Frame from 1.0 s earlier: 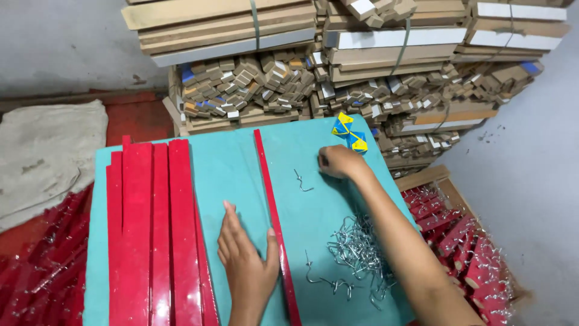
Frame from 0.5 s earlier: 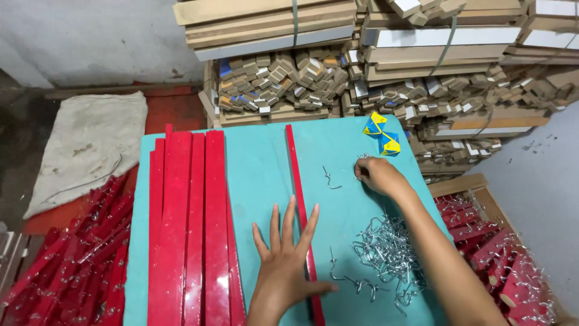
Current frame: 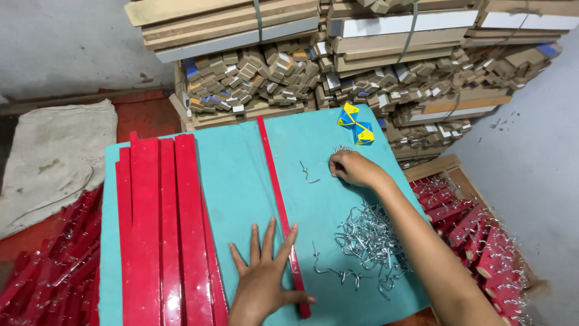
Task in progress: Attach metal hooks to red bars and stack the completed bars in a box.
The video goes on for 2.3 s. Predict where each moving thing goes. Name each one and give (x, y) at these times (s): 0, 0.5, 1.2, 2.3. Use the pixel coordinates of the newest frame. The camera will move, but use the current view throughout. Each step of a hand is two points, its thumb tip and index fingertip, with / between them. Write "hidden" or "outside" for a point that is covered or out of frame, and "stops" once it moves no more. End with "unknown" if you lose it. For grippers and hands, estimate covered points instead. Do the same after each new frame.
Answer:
narrow red bar: (282, 216) (278, 194) stops
left hand: (318, 302)/(295, 225) (315, 264)/(286, 215) (318, 278)/(287, 219) (309, 286)/(287, 222)
right hand: (339, 172)/(334, 173) (341, 175)/(340, 175) (298, 241)/(298, 237) (300, 250)/(300, 251)

